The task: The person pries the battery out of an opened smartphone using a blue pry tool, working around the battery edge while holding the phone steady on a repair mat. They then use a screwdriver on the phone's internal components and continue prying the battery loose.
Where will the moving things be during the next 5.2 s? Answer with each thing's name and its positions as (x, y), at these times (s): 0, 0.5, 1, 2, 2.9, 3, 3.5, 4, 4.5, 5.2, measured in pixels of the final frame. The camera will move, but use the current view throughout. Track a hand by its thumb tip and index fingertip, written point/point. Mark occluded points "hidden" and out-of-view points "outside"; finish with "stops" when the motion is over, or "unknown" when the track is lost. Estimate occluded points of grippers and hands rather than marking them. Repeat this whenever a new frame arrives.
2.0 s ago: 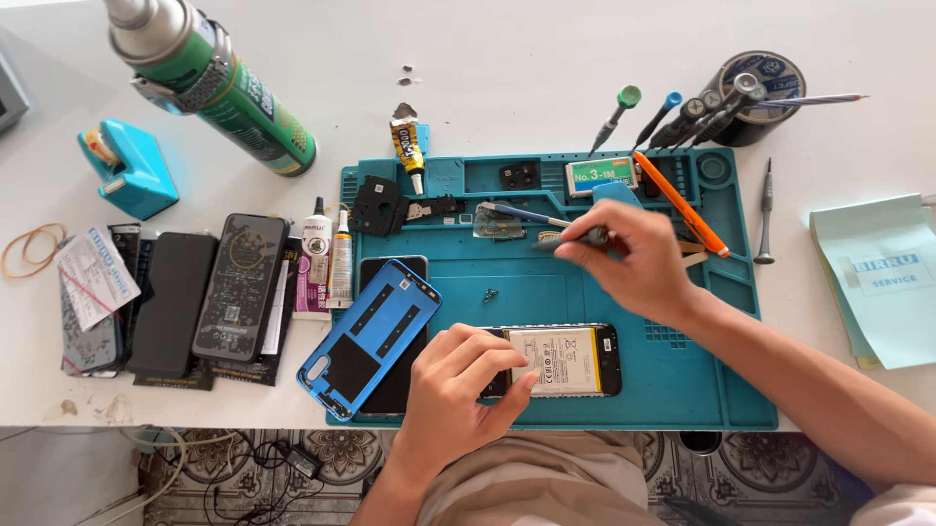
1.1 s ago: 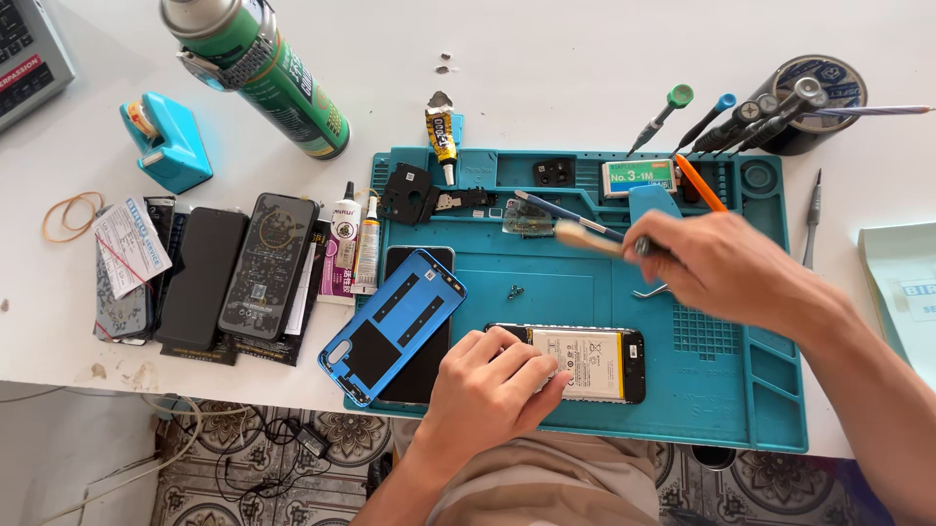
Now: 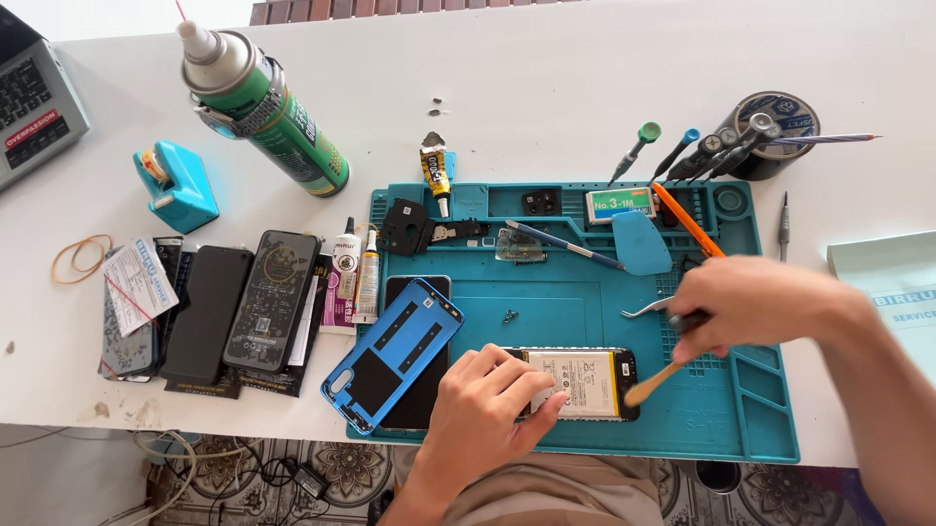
grey precision screwdriver: (690, 321) (693, 318) (660, 257) (570, 319) (574, 320) (574, 319) (575, 327) (575, 336) (576, 338) (568, 351)
wooden toothbrush: (673, 368) (672, 363) (627, 266) (640, 251) stops
left hand: (561, 396)/(546, 388) (564, 398)/(548, 384) (564, 398)/(546, 384) (563, 400)/(545, 382) (556, 371)/(483, 304) (551, 368)/(479, 303) (536, 357)/(506, 316) (515, 351)/(507, 344) (516, 354)/(507, 348) (521, 359)/(513, 351)
right hand: (674, 358)/(713, 343) (678, 359)/(712, 341) (630, 275)/(654, 265) (573, 339)/(560, 319) (579, 341)/(566, 322) (579, 340)/(566, 323) (586, 340)/(576, 323) (593, 346)/(578, 326) (591, 350)/(577, 329) (570, 371)/(561, 346)

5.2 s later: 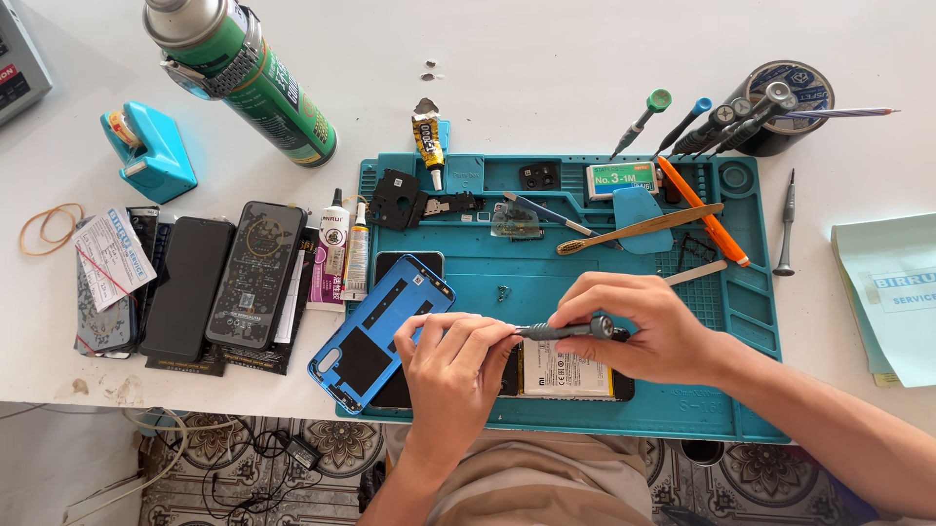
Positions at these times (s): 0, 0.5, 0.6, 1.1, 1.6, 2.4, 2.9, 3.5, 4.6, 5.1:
grey precision screwdriver: (565, 330) (583, 301) (580, 308) (552, 327) (539, 327) (518, 331) (521, 334) (517, 337) (528, 336) (528, 335)
left hand: (516, 337)/(507, 329) (535, 346)/(505, 315) (535, 345)/(505, 314) (559, 371)/(514, 315) (560, 366)/(508, 316) (553, 359)/(506, 315) (542, 355)/(510, 316) (540, 351)/(512, 320) (545, 353)/(510, 316) (546, 358)/(512, 319)
right hand: (566, 350)/(557, 325) (578, 317)/(584, 268) (575, 324)/(584, 273) (548, 341)/(543, 309) (543, 338)/(525, 313) (535, 349)/(520, 320) (532, 358)/(518, 333) (534, 370)/(502, 357) (534, 362)/(513, 343) (538, 356)/(517, 341)

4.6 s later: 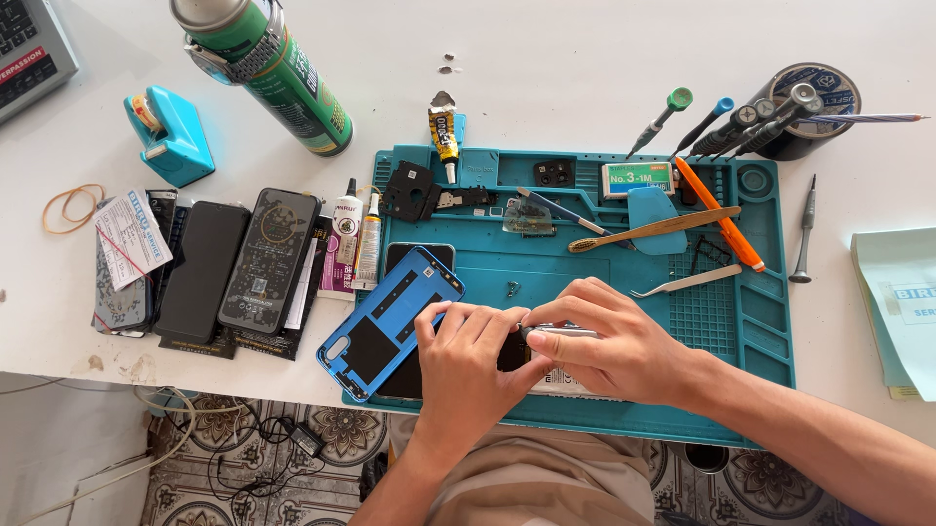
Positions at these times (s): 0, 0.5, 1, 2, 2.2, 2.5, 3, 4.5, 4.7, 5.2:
grey precision screwdriver: (538, 333) (538, 332) (538, 334) (538, 332) (540, 331) (540, 331) (540, 331) (567, 302) (569, 307) (564, 311)
left hand: (554, 351)/(521, 313) (556, 356)/(523, 315) (558, 357)/(522, 317) (561, 359)/(523, 318) (559, 357)/(523, 317) (559, 357)/(524, 317) (559, 358)/(524, 317) (533, 329)/(510, 295) (522, 325)/(511, 305) (524, 325)/(512, 317)
right hand: (543, 360)/(523, 339) (547, 353)/(528, 337) (544, 356)/(526, 338) (545, 358)/(533, 333) (545, 356)/(538, 331) (542, 357)/(537, 331) (543, 354)/(536, 329) (564, 315)/(573, 282) (565, 323)/(588, 284) (563, 326)/(578, 289)

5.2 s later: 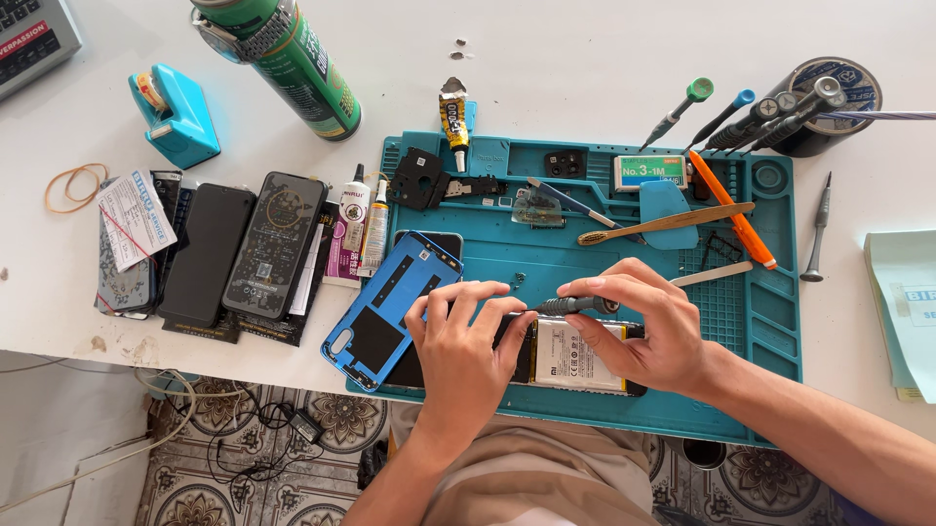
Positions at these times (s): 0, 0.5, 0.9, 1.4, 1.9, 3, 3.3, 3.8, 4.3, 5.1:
grey precision screwdriver: (573, 305) (574, 312) (573, 309) (574, 315) (578, 321) (562, 395) (568, 359) (562, 365) (551, 381) (543, 368)
left hand: (531, 318)/(519, 310) (532, 322)/(517, 317) (533, 322)/(517, 319) (534, 323)/(519, 319) (535, 327)/(523, 322) (462, 431)/(504, 315) (464, 430)/(504, 318) (467, 428)/(506, 321) (504, 309)/(502, 291) (512, 304)/(507, 290)
right hand: (571, 320)/(589, 283) (573, 324)/(582, 288) (574, 324)/(586, 288) (570, 329)/(585, 291) (573, 332)/(586, 295) (559, 411)/(568, 394) (567, 376)/(580, 347) (561, 384)/(564, 359) (556, 396)/(545, 391) (548, 388)/(531, 374)

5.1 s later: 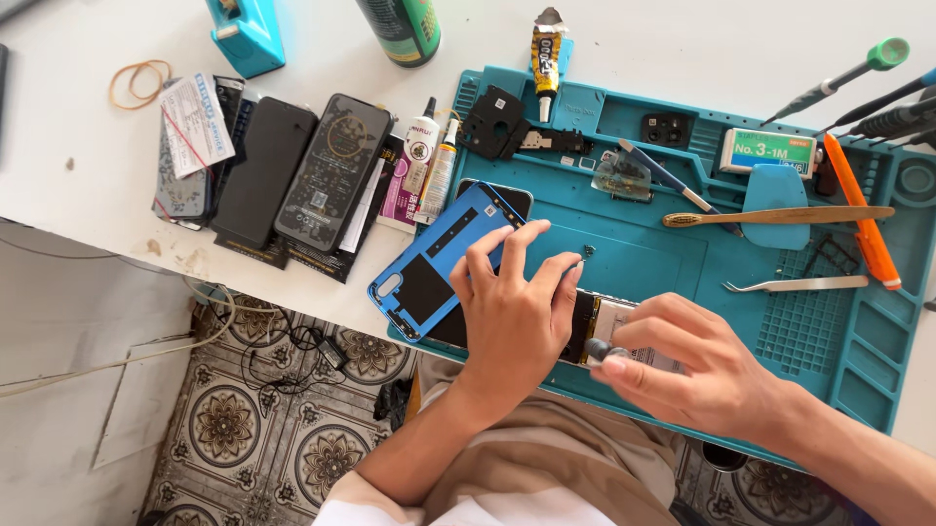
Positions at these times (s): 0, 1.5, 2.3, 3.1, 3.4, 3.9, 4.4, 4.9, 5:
grey precision screwdriver: (603, 351) (691, 379) (685, 371) (688, 367) (693, 372) (627, 377) (611, 376) stops
left hand: (576, 275)/(573, 259) (555, 293)/(575, 311) (573, 293)/(596, 310) (578, 305)/(593, 319) (578, 317)/(596, 329) (565, 399)/(547, 374) (571, 382)/(565, 366) stops
right hand: (601, 371)/(594, 357) (678, 384)/(776, 416) (654, 372)/(747, 400) (655, 370)/(780, 405) (677, 380)/(756, 374) (619, 386)/(639, 382) (611, 384)/(620, 378) (610, 388)/(612, 383) (610, 394)/(607, 387)

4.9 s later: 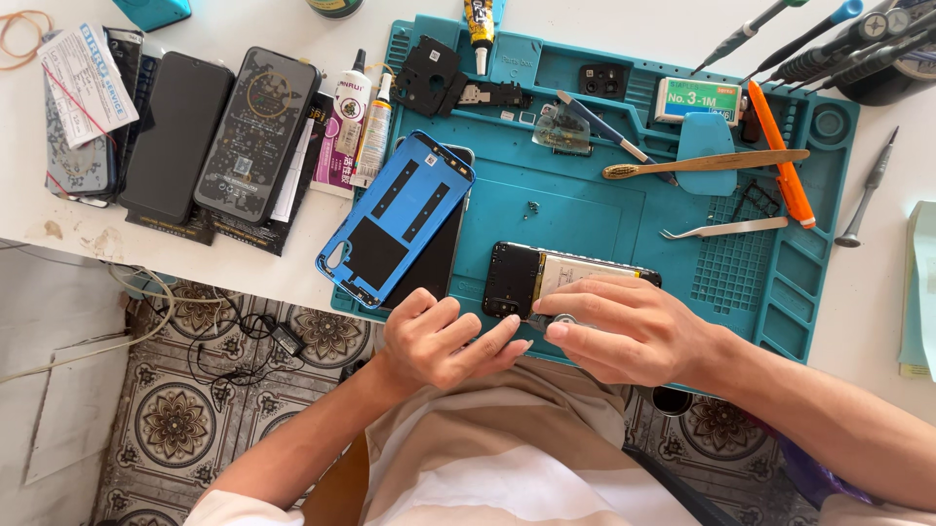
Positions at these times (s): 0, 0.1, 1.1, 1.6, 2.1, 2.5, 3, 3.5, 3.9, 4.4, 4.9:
grey precision screwdriver: (548, 323) (547, 325) (536, 326) (533, 328) (635, 182) (576, 224) (579, 222) (606, 216) (606, 223) (602, 222) (600, 229)
left hand: (522, 333)/(513, 317) (522, 333)/(513, 317) (519, 325)/(511, 314) (518, 325)/(515, 315) (518, 328)/(512, 317) (519, 326)/(513, 315) (518, 326)/(510, 315) (558, 303)/(528, 244) (565, 310)/(535, 240) (556, 302)/(524, 229) (557, 310)/(526, 228)
right hand: (554, 335)/(551, 325) (554, 340)/(547, 329) (551, 344)/(529, 339) (545, 347)/(515, 344) (625, 205)/(683, 179) (578, 243)/(616, 220) (579, 242)/(617, 215) (609, 235)/(660, 202) (604, 238)/(654, 214) (603, 237)/(648, 212) (601, 246)/(652, 219)

